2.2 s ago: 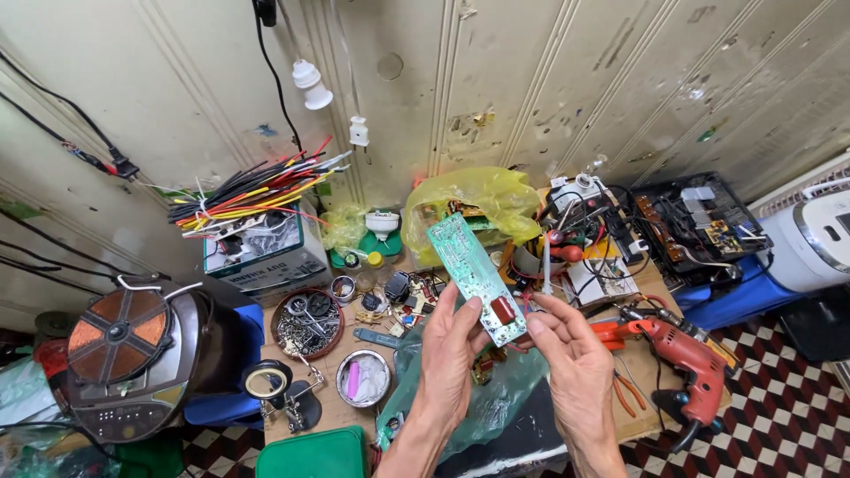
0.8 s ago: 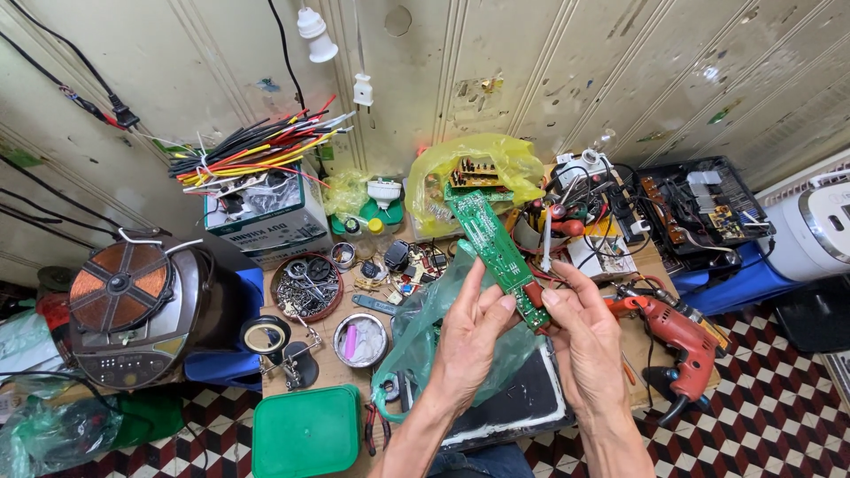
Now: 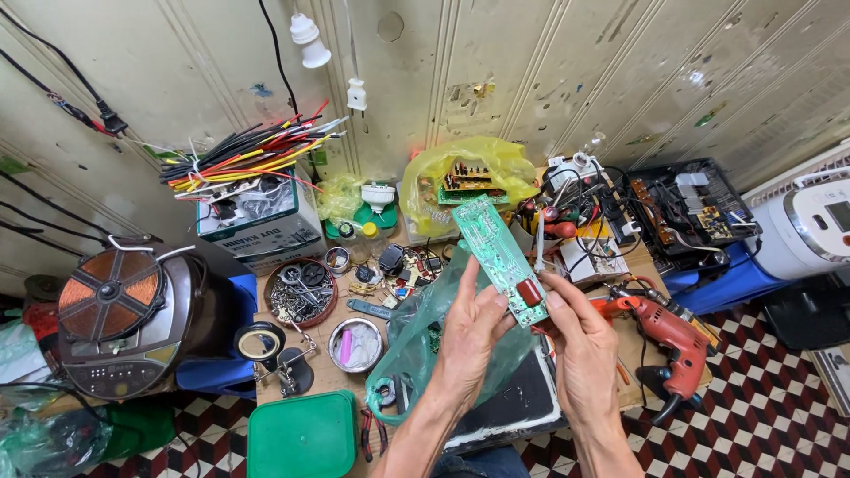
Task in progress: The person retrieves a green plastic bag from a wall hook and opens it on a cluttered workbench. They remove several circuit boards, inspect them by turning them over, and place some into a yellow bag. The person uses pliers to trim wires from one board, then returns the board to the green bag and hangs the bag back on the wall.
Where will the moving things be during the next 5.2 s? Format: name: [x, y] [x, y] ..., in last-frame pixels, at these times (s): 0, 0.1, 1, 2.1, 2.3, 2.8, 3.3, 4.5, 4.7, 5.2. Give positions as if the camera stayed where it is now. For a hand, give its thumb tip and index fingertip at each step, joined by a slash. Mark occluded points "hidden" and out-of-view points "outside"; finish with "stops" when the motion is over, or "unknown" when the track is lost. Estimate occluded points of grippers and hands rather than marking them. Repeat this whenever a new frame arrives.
long circuit board with red capacitor and wires: [501, 262] [496, 257] [491, 241] [495, 248] [479, 245] [463, 238] [436, 241] [417, 251] [398, 262] [337, 340]
left hand: [503, 294]/[475, 255] [499, 293]/[472, 251] [502, 284]/[497, 252] [500, 290]/[487, 253] [489, 281]/[478, 248] [472, 275]/[457, 240] [439, 251]/[470, 242] [389, 255]/[445, 234] [365, 267]/[418, 250] [328, 347]/[327, 345]
right hand: [553, 300]/[543, 278] [550, 303]/[550, 272] [527, 314]/[573, 264] [558, 292]/[547, 286] [556, 297]/[547, 290] [546, 301]/[534, 287] [474, 348]/[469, 327] [495, 354]/[504, 343] [494, 360]/[507, 351] [482, 346]/[495, 311]

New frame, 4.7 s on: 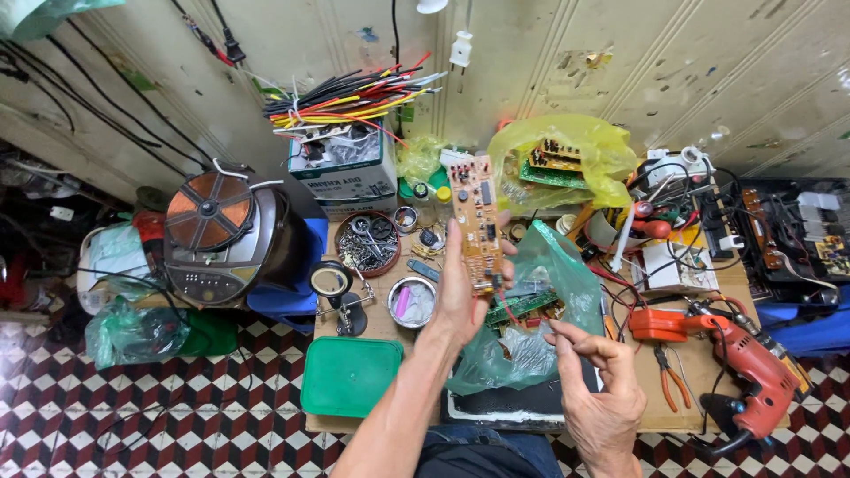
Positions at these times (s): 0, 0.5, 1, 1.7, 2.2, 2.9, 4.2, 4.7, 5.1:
long circuit board with red capacitor and wires: [478, 226] [393, 291] [376, 254] [374, 264] stops
green plastic bag: [529, 313] [529, 313] [529, 313] [553, 322] [562, 323] [564, 321] [567, 313] stops
left hand: [445, 224]/[500, 217] [384, 295]/[382, 293] [383, 259]/[368, 249] [475, 282]/[474, 274] [506, 369]/[504, 369] [556, 375]/[558, 373] [528, 324]/[527, 307] [531, 313]/[523, 299] [512, 301]/[509, 307]
right hand: [561, 345]/[578, 339] [548, 328]/[568, 296] [538, 337]/[544, 308] [560, 371]/[585, 345] [620, 331]/[633, 317] [587, 320]/[586, 300] [607, 303]/[614, 310] [612, 300]/[618, 308] [603, 302]/[611, 312]

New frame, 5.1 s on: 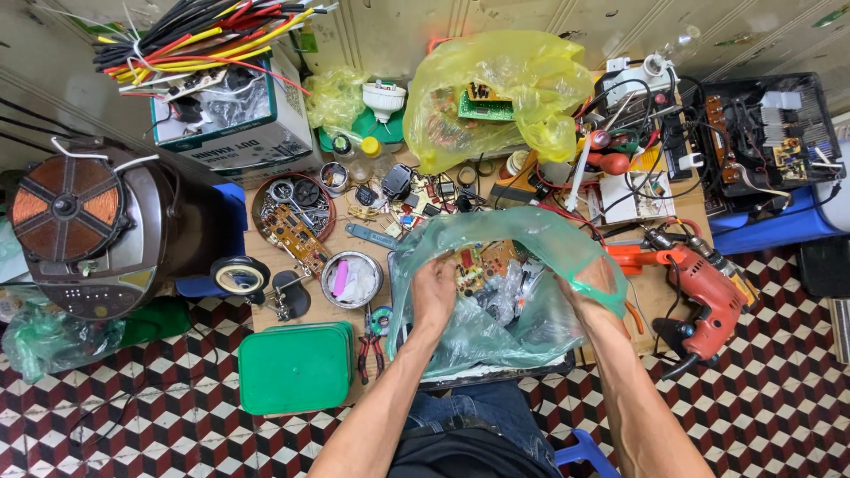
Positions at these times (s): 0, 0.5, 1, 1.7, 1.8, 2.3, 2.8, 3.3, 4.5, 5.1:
green plastic bag: [502, 288] [503, 286] [500, 288] [500, 287] [501, 286] [505, 290] [494, 297] [475, 296] [478, 296] [483, 288]
narrow brown circuit board with blue part: hidden hidden hidden hidden hidden hidden [460, 317] [449, 317] [456, 298] [499, 255]
left hand: [453, 262]/[452, 267] [444, 264]/[443, 248] [440, 263]/[444, 253] [458, 268]/[459, 257] [461, 268]/[461, 254] [506, 264]/[513, 247] [458, 337]/[442, 332] [424, 336]/[419, 324] [411, 293]/[414, 280] [424, 300]/[436, 286]
right hand: [550, 252]/[560, 259] [560, 253]/[570, 255] [551, 256]/[550, 267] [532, 278]/[543, 268] [538, 280]/[549, 261] [562, 312]/[561, 297] [527, 329]/[544, 299] [488, 326]/[487, 319] [482, 310]/[488, 305] [536, 272]/[531, 279]

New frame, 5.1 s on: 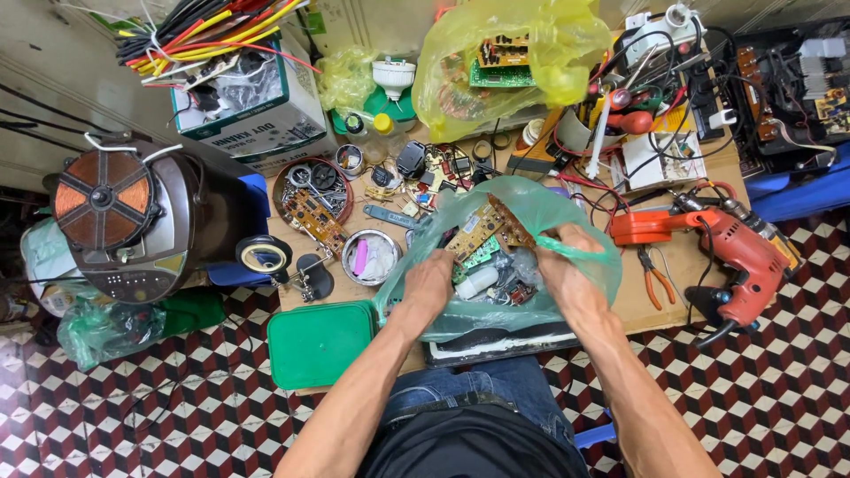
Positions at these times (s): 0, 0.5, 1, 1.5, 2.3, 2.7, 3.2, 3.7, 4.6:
green plastic bag: [498, 258] [501, 248] [502, 236] [512, 233] [513, 235] [521, 242] [514, 239] [517, 251] [518, 244]
narrow brown circuit board with blue part: [511, 222] [519, 210] [526, 196] [536, 185] [545, 195] [543, 198] [543, 203] [534, 214] [537, 218]
long tan circuit board: [474, 231] [474, 231] [474, 231] [489, 211] [502, 250] stops
left hand: [440, 274]/[451, 260] [447, 282]/[447, 263] [420, 239]/[426, 190] [472, 248]/[461, 226] [470, 281]/[473, 267] [462, 223]/[472, 208] [456, 210]/[460, 214] [465, 257]/[463, 235] [480, 251]/[477, 248]
right hand: [550, 236]/[546, 244] [551, 226]/[553, 222] [555, 214]/[562, 216] [562, 201]/[565, 206] [570, 206]/[573, 205] [566, 207]/[570, 214] [568, 212]/[569, 221] [559, 217]/[562, 228] [553, 223]/[560, 225]

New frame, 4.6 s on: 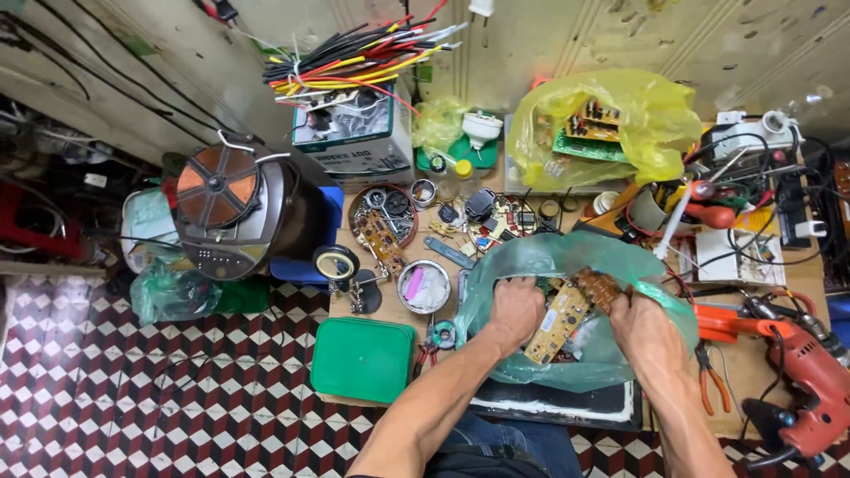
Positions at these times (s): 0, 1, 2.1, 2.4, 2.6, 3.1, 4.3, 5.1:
green plastic bag: [571, 309] [553, 307] [556, 290] stops
yellow plastic bag: [602, 127] [602, 127] [614, 113] [626, 98] [622, 105] [622, 114] [629, 111] [637, 102]
narrow brown circuit board with blue part: [599, 289] [578, 287] [584, 277] stops
long tan circuit board: [558, 321] [539, 287] stops
left hand: [531, 307]/[529, 303] [517, 306]/[522, 295] [550, 115]/[543, 123] [570, 79]/[570, 83] [561, 90]/[561, 93] [546, 104]/[547, 105] [569, 109]/[568, 108] [588, 78]/[587, 77]
right hand: [616, 299]/[622, 302] [609, 300]/[611, 302] [661, 109]/[664, 85] [632, 112]/[626, 87] [619, 134]/[621, 86] [621, 124]/[624, 98] [618, 152]/[625, 119] [666, 119]/[676, 128]

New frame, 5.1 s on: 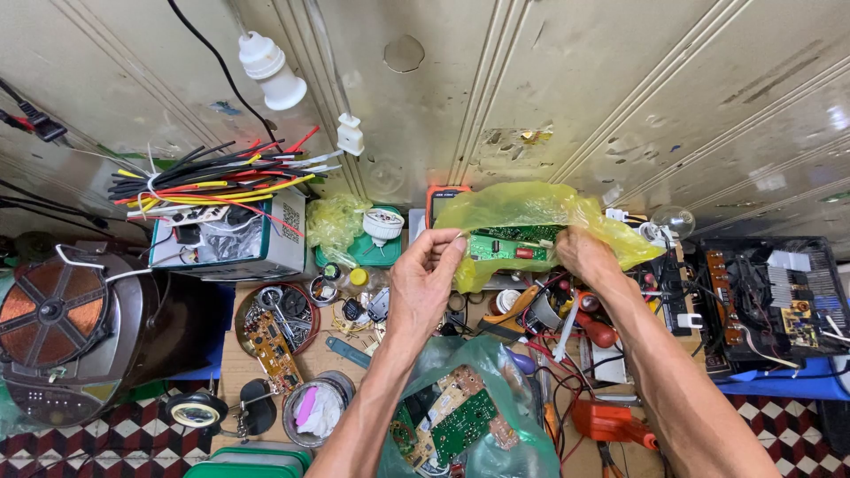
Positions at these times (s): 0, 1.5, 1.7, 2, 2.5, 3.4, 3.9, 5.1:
yellow plastic bag: [529, 231] [540, 232] [535, 235] [535, 238] [543, 234] [508, 197] [487, 230] [487, 230]
long green and cream circuit board: hidden hidden hidden hidden hidden [522, 274] [489, 369] outside
left hand: [461, 244]/[463, 237] [464, 228]/[467, 216] [462, 241]/[465, 230] [453, 245]/[456, 235] [455, 224]/[458, 216] [456, 166]/[455, 154] [412, 371]/[421, 347] outside
right hand: [560, 238]/[570, 246] [574, 235]/[580, 226] [551, 243]/[559, 252] [547, 245]/[566, 243] [591, 246]/[566, 220] [541, 312]/[545, 311] [508, 416]/[510, 409] outside

